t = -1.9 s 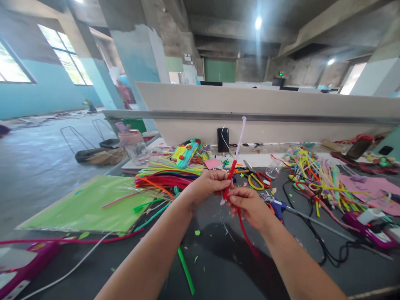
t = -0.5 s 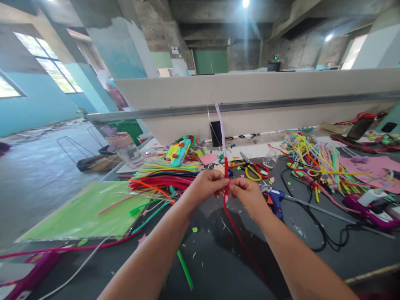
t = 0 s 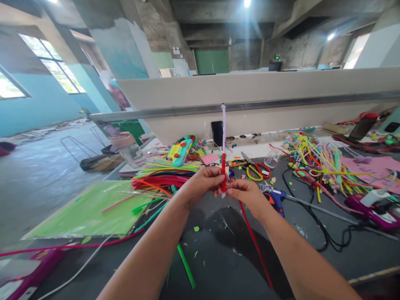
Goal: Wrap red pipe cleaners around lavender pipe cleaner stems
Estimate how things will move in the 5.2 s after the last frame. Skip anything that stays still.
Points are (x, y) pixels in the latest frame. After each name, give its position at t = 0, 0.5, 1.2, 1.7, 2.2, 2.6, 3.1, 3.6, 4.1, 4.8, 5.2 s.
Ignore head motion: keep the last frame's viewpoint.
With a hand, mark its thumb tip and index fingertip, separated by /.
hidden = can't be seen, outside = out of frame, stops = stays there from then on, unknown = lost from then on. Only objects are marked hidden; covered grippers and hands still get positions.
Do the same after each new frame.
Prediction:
lavender pipe cleaner stem with red pipe cleaner wrap: (224, 164) (225, 164) (224, 165) (229, 162) (228, 161) (230, 159) (232, 159) (232, 160) (229, 164) (230, 162) (224, 161)
left hand: (228, 178)/(228, 182) (232, 189)/(230, 185) (233, 187)/(229, 183) (233, 183)/(229, 189) (232, 181)/(225, 186) (235, 178)/(230, 185) (234, 180)/(228, 188) (236, 179)/(228, 187) (233, 180)/(227, 187) (231, 182)/(235, 187) (230, 183)/(229, 188)
right hand: (226, 191)/(225, 192) (228, 191)/(231, 193) (226, 191)/(230, 193) (231, 191)/(235, 194) (229, 188)/(232, 194) (230, 188)/(234, 192) (230, 191)/(233, 194) (230, 189)/(232, 193) (228, 190)/(231, 193) (233, 191)/(238, 191) (231, 190)/(236, 192)

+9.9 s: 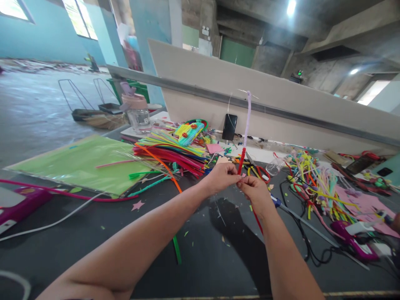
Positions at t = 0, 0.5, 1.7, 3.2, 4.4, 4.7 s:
lavender pipe cleaner stem with red pipe cleaner wrap: (242, 157) (241, 156) (230, 151) (224, 167) (225, 170) (227, 170)
left hand: (244, 177)/(235, 179) (245, 176)/(238, 180) (229, 164)/(234, 168) (227, 183)/(223, 188) (225, 187)/(220, 190) (228, 187)/(221, 190)
right hand: (237, 184)/(240, 185) (241, 184)/(243, 186) (230, 181)/(232, 182) (222, 192)/(225, 194) stops

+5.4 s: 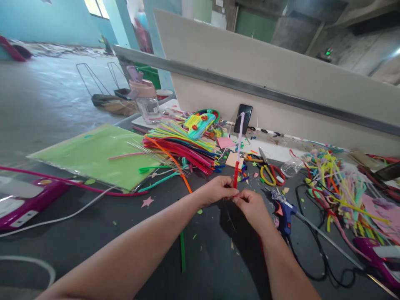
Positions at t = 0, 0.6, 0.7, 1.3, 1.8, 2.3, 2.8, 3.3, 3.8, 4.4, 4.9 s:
lavender pipe cleaner stem with red pipe cleaner wrap: (236, 170) (237, 169) (236, 169) (239, 174) (242, 173) (243, 171) (245, 169) (245, 170) (241, 172) (246, 178) (247, 172)

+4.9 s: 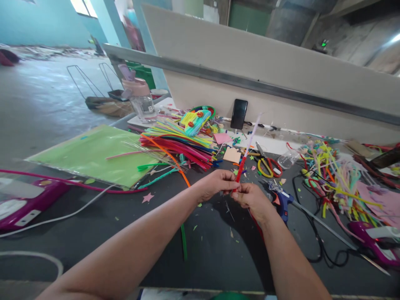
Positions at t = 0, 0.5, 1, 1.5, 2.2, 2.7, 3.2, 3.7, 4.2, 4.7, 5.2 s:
left hand: (240, 185)/(237, 189) (236, 188)/(229, 188) (233, 186)/(227, 187) (239, 183)/(235, 187) (239, 182)/(241, 186) (239, 183)/(237, 190) (238, 178)/(237, 184) (237, 180)/(236, 185) (238, 184)/(234, 189) (238, 183)/(233, 186) (240, 179)/(240, 184)

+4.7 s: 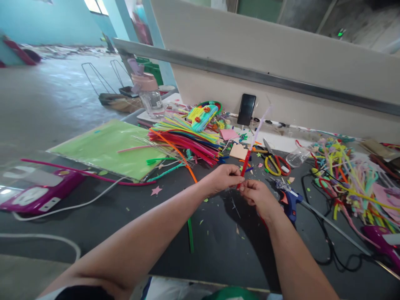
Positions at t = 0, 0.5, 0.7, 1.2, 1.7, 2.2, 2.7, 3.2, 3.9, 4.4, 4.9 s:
lavender pipe cleaner stem with red pipe cleaner wrap: (246, 160) (248, 156) (245, 156) (236, 153) (236, 155) (237, 156) (237, 154) (242, 161) (231, 145) (238, 151) (239, 153)
left hand: (246, 179)/(240, 182) (248, 175)/(248, 181) (248, 177)/(243, 181) (243, 174)/(240, 176) (243, 175)/(240, 179) (245, 173)/(240, 177) (244, 171)/(241, 177) (246, 176)/(244, 180) (241, 169)/(241, 170) (248, 176)/(247, 177) (247, 179)/(248, 182)
right hand: (238, 188)/(242, 192) (243, 187)/(245, 189) (243, 186)/(243, 188) (241, 185)/(240, 186) (243, 184)/(240, 185) (241, 184)/(239, 187) (240, 181)/(240, 185) (244, 184)/(245, 187) (250, 183)/(245, 181) (245, 181)/(245, 185) (245, 186)/(244, 185)

